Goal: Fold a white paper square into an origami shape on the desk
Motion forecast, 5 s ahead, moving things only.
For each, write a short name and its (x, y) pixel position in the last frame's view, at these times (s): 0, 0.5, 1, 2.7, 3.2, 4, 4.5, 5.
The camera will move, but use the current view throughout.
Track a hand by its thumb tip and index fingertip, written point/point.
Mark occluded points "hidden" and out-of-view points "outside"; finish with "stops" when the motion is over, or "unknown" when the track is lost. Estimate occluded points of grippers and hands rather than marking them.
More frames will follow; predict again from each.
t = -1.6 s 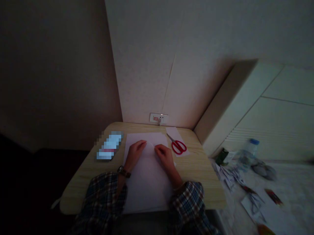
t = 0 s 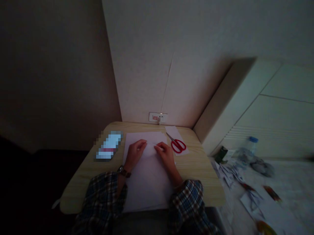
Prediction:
small folded white paper square: (150, 148) (148, 148) (154, 148) (160, 151) (161, 155) (158, 146) (157, 145) (155, 141)
left hand: (147, 143)/(149, 144) (144, 142)/(144, 144) (149, 145)/(147, 147) (154, 150)/(152, 157) (154, 152)/(152, 159) (151, 146)/(149, 153) (151, 146)/(150, 152) (148, 143)/(147, 150)
right hand: (156, 146)/(156, 150) (155, 147)/(157, 149) (155, 147)/(156, 142) (164, 142)/(164, 143) (167, 141)/(166, 144) (162, 143)/(158, 146) (160, 143)/(159, 147) (158, 145)/(158, 151)

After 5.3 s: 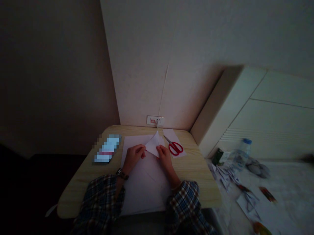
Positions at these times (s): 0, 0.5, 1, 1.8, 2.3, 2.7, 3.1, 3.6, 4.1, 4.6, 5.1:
small folded white paper square: (153, 144) (151, 142) (150, 141) (146, 140) (151, 150) (153, 145) (152, 145) (149, 143) stops
left hand: (146, 147)/(146, 153) (144, 145)/(144, 152) (143, 145)/(144, 150) (139, 143)/(141, 147) (144, 147)/(141, 154) (144, 145)/(144, 148) (145, 145)/(143, 149) (142, 143)/(142, 148) (145, 145)/(144, 149) stops
right hand: (157, 146)/(158, 153) (156, 147)/(158, 153) (157, 147)/(156, 152) (162, 144)/(159, 150) (159, 152)/(154, 142) (159, 146)/(159, 151) (155, 148)/(158, 155) (153, 149)/(155, 156) (155, 148)/(157, 154) (155, 148)/(155, 152) (156, 147)/(158, 154)

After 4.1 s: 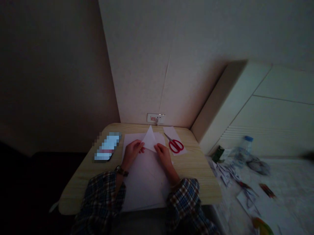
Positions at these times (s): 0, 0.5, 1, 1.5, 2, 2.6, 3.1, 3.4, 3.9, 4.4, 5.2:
small folded white paper square: (149, 140) (148, 139) (149, 140) (152, 144) (153, 148) (154, 151) (154, 154) stops
left hand: (145, 142)/(144, 147) (143, 141)/(143, 145) (143, 142)/(143, 148) (146, 144)/(145, 150) (148, 146)/(147, 152) (149, 147)/(148, 153) (151, 149)/(150, 154) stops
right hand: (155, 145)/(157, 151) (156, 145)/(155, 149) (157, 144)/(159, 151) (154, 146)/(157, 150) (154, 146)/(155, 148) (158, 144)/(159, 149) (159, 143)/(159, 150) (160, 143)/(160, 146) (163, 142)/(163, 149) (159, 143)/(162, 146) (165, 142)/(164, 149)

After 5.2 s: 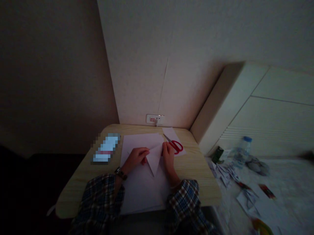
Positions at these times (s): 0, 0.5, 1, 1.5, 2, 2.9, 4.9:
small folded white paper square: (154, 157) (153, 155) (152, 154) (150, 146) (152, 145) stops
left hand: (150, 152)/(151, 155) (149, 150)/(149, 153) (147, 148)/(148, 151) (143, 143)/(145, 146) (145, 145)/(146, 148) (137, 143)/(134, 138) (147, 147)/(147, 148)
right hand: (164, 143)/(163, 150) (158, 144)/(159, 151) (158, 144)/(158, 152) (155, 146)/(155, 151) (158, 145)/(157, 150) (158, 145)/(156, 149) (158, 145)/(156, 148)

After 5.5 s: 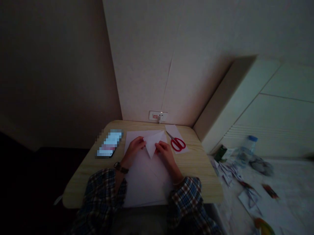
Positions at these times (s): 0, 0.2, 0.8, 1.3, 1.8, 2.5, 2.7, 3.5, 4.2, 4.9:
left hand: (147, 142)/(146, 142) (150, 145)/(149, 145) (145, 142)/(146, 140) (144, 139)/(147, 142) (143, 139)/(147, 141) (144, 141)/(147, 140) (145, 141)/(147, 138) (145, 142)/(145, 140) (139, 137)/(140, 139) (139, 137)/(139, 139)
right hand: (156, 144)/(157, 150) (156, 143)/(156, 148) (159, 143)/(157, 138) (160, 143)/(159, 141) (159, 142)/(157, 144) (158, 145)/(156, 143) (158, 145)/(156, 143) (162, 141)/(160, 141) (160, 142)/(159, 145) (161, 141)/(160, 146)

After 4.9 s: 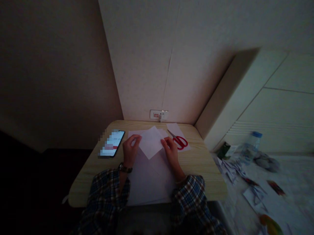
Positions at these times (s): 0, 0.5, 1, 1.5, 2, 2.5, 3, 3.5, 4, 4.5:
left hand: (140, 137)/(141, 138) (148, 141)/(148, 141) (150, 143)/(150, 140) (147, 140)/(149, 137) (148, 141)/(150, 139) (147, 141)/(147, 145) (143, 137)/(144, 139) (140, 135)/(142, 136) (142, 135)/(145, 129) (141, 136)/(145, 129)
right hand: (162, 141)/(162, 145) (165, 139)/(164, 141) (162, 140)/(165, 134) (162, 141)/(163, 137) (163, 142)/(157, 137) (164, 145)/(155, 143) (157, 147)/(153, 138) (154, 149)/(150, 139) (151, 150)/(148, 143) (156, 145)/(151, 142)

